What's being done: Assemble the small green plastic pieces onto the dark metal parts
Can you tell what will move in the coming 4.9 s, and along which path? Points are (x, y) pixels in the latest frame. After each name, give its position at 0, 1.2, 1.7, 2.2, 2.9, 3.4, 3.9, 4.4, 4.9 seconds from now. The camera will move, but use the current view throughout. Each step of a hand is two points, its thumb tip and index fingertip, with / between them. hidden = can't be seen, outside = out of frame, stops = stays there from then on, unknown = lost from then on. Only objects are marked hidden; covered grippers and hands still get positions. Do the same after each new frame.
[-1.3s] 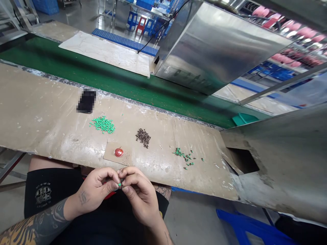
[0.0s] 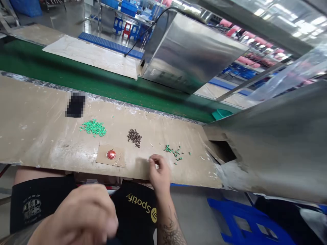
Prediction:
small dark metal part: hidden hidden hidden hidden (120, 174) (117, 184) (111, 187) (111, 186) (110, 184)
right hand: (149, 160)/(148, 160) (154, 160)/(154, 160) (160, 157)/(159, 153) (136, 144)/(131, 142) (123, 171)/(122, 173) (119, 184)/(119, 185) (113, 189)/(108, 187) (112, 186)/(110, 186) (112, 183)/(110, 183)

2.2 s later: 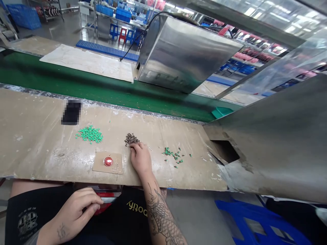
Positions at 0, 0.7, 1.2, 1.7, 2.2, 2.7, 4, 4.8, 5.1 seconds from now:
small dark metal part: hidden (116, 183) (113, 195) (106, 199) (107, 197) (106, 194) (115, 166) (113, 165) (117, 169)
left hand: (97, 203)/(103, 207) (107, 189)/(111, 187) (111, 193)/(113, 196) (106, 196)/(106, 203) (104, 195)/(106, 202) (104, 192)/(105, 200) (91, 145)/(93, 148) (87, 158)/(89, 160) (87, 161)/(88, 160)
right hand: (134, 149)/(129, 147) (119, 181)/(119, 182) (114, 195)/(115, 196) (109, 200)/(103, 199) (107, 197)/(105, 198) (108, 194)/(105, 195) (119, 163)/(114, 165) (116, 162)/(113, 165) (121, 166)/(117, 169)

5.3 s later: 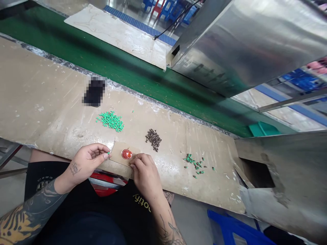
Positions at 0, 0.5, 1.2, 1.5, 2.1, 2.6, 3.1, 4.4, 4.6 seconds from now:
small dark metal part: (130, 164) (135, 187) (138, 198) (136, 198) (151, 178) (159, 167) hidden hidden hidden
small green plastic piece: (109, 154) (131, 188) (136, 197) (135, 197) (150, 177) (158, 166) hidden hidden hidden
left hand: (110, 155)/(109, 152) (131, 188)/(130, 189) (134, 195)/(136, 198) (133, 195)/(134, 199) (128, 194)/(129, 205) (112, 156)/(112, 149) (100, 137)/(99, 132) (135, 182)/(138, 186) (136, 183)/(139, 187)
right hand: (136, 163)/(131, 166) (141, 187)/(140, 188) (142, 198)/(139, 201) (139, 197)/(137, 201) (135, 200)/(133, 211) (162, 169)/(159, 168) (169, 149)/(164, 146) (142, 185)/(142, 178) (139, 186)/(142, 178)

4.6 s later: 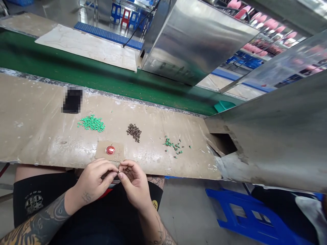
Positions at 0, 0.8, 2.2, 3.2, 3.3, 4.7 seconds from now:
small dark metal part: (118, 173) (115, 174) (122, 159) (114, 154) (114, 154) (113, 177)
left hand: (115, 171)/(118, 174) (113, 172)/(114, 177) (78, 128)/(81, 128) (100, 157)/(99, 158) (100, 157)/(99, 158) (107, 177)/(105, 178)
right hand: (118, 173)/(120, 165) (116, 171)/(117, 175) (125, 161)/(122, 164) (118, 152)/(114, 153) (118, 152)/(114, 153) (117, 175)/(116, 178)

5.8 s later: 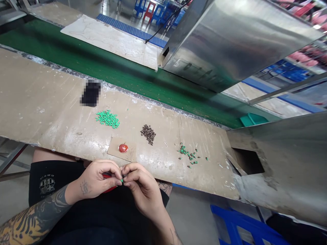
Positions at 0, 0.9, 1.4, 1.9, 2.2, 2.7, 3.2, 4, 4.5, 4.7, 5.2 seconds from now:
small dark metal part: (124, 182) (129, 175) hidden hidden hidden hidden hidden hidden hidden hidden hidden
small green plastic piece: (122, 181) (130, 172) hidden hidden hidden hidden hidden hidden hidden hidden hidden
small dark metal part: hidden hidden hidden hidden (131, 165) (130, 180) (126, 176) (127, 175) (141, 168) (142, 163) (127, 150)
left hand: (123, 182)/(122, 183) (118, 171)/(118, 167) (82, 128)/(81, 128) (81, 128)/(82, 129) (100, 150)/(102, 152) (127, 178)/(130, 182) (124, 173)/(124, 178) (123, 174)/(125, 177) (96, 123)/(98, 122) (94, 119)/(96, 118) (96, 125)/(97, 125)
right hand: (126, 180)/(124, 185) (135, 171)/(133, 173) (164, 147)/(161, 142) (143, 136)/(139, 137) (133, 164)/(130, 165) (131, 178)/(130, 177) (127, 176)/(124, 175) (130, 175)/(126, 178) (144, 168)/(140, 169) (145, 163)/(143, 164) (131, 149)/(126, 151)

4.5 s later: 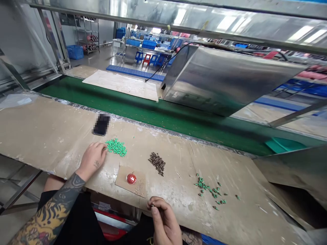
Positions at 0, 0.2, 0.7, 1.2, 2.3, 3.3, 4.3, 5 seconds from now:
small dark metal part: (152, 206) (153, 200) (136, 182) (135, 183) (135, 191) (129, 212) (127, 220) (136, 219)
small green plastic piece: hidden hidden (108, 152) (114, 176) (115, 186) (126, 211) (125, 221) (135, 217)
left hand: (106, 152)/(108, 150) (105, 147)/(107, 146) (106, 153)/(107, 154) (113, 175)/(113, 176) (115, 186)/(114, 187) (127, 208)/(126, 212) (124, 211)/(124, 222) (131, 214)/(134, 218)
right hand: (155, 207)/(151, 208) (156, 200)/(153, 201) (140, 181)/(135, 183) (138, 181)/(134, 184) (140, 191)/(137, 195) (132, 211)/(129, 215) (129, 218)/(128, 227) (135, 220)/(135, 220)

